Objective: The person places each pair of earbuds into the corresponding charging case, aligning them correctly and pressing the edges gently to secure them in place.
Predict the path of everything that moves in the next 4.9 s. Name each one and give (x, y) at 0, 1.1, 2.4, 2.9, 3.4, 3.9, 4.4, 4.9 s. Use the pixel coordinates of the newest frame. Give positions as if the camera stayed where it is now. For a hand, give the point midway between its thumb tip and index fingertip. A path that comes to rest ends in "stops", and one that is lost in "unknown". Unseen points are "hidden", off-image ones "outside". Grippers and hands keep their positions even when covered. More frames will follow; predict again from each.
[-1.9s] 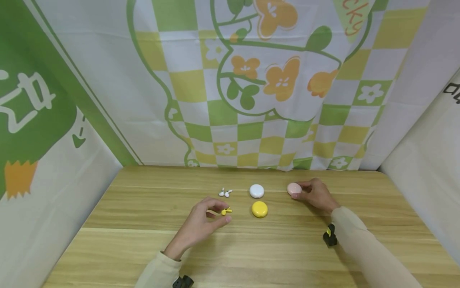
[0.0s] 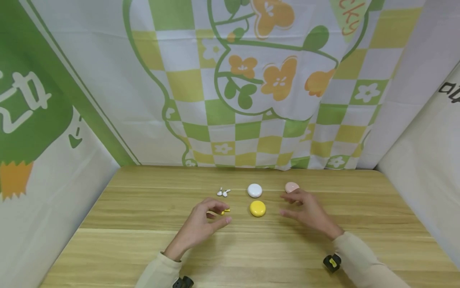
left hand: (225, 212) (225, 212) (226, 213) (231, 212) (243, 210) (246, 215) (241, 212) (241, 210)
right hand: (272, 203) (254, 207) (249, 208) (251, 207) (249, 215) (248, 217) (252, 216) (255, 220)

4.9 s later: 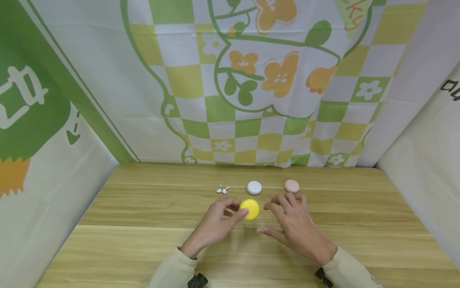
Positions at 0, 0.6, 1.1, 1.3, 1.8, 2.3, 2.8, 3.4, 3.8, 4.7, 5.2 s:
yellow charging case: (249, 210) (252, 209) (255, 210) (257, 210) (258, 210) (259, 210) (259, 210) (261, 211) (262, 210) stops
left hand: (240, 208) (244, 208) (246, 208) (247, 208) (249, 208) (250, 209) (252, 206) (253, 204) (253, 204) (228, 190) (220, 197)

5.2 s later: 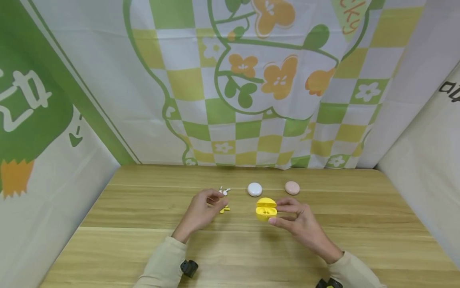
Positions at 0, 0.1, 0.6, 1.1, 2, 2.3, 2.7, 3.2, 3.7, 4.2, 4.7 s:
yellow earbud: (224, 210) (224, 210) (224, 210) (224, 210) (226, 211) (226, 213) (228, 215) (224, 212) (227, 212) (230, 210) (237, 204)
left hand: (220, 198) (220, 199) (217, 206) (217, 209) (219, 209) (219, 208) (220, 208) (221, 211) (223, 214) (228, 211) (234, 205)

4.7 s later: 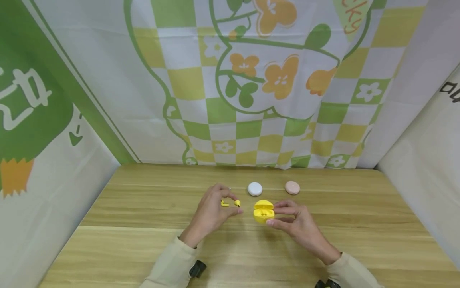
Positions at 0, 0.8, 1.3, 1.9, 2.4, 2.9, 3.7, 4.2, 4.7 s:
yellow earbud: (237, 203) (249, 205) (253, 208) (254, 209) (255, 210) (256, 211) (256, 212) (258, 211) (260, 210)
left hand: (235, 205) (246, 208) (249, 210) (249, 212) (248, 212) (248, 211) (246, 213) (234, 205) (222, 201)

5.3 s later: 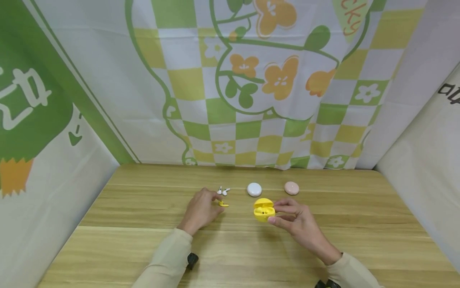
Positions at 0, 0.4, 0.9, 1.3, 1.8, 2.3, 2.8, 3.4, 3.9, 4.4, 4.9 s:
yellow earbud: (223, 205) (223, 204) (223, 204) (223, 207) (224, 208) (227, 207) (233, 203) (234, 200) (236, 197) stops
left hand: (218, 203) (217, 203) (216, 203) (216, 206) (218, 208) (219, 206) (226, 201) (229, 198) (233, 195) (234, 198) (234, 199)

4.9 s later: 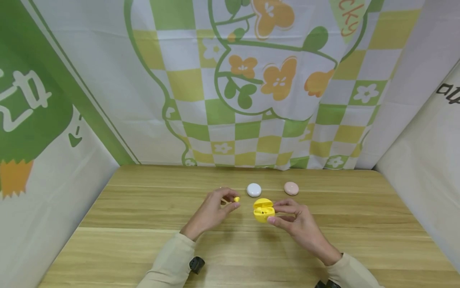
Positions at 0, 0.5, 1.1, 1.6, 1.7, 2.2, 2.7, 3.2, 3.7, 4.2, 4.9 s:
yellow earbud: (236, 199) (239, 197) (248, 196) (257, 201) (258, 203) (260, 206) (261, 209) (262, 210) (265, 213) (266, 215) (266, 210)
left hand: (233, 199) (236, 197) (244, 196) (253, 202) (254, 203) (256, 207) (256, 210) (257, 210) (257, 211) (257, 213) (246, 196)

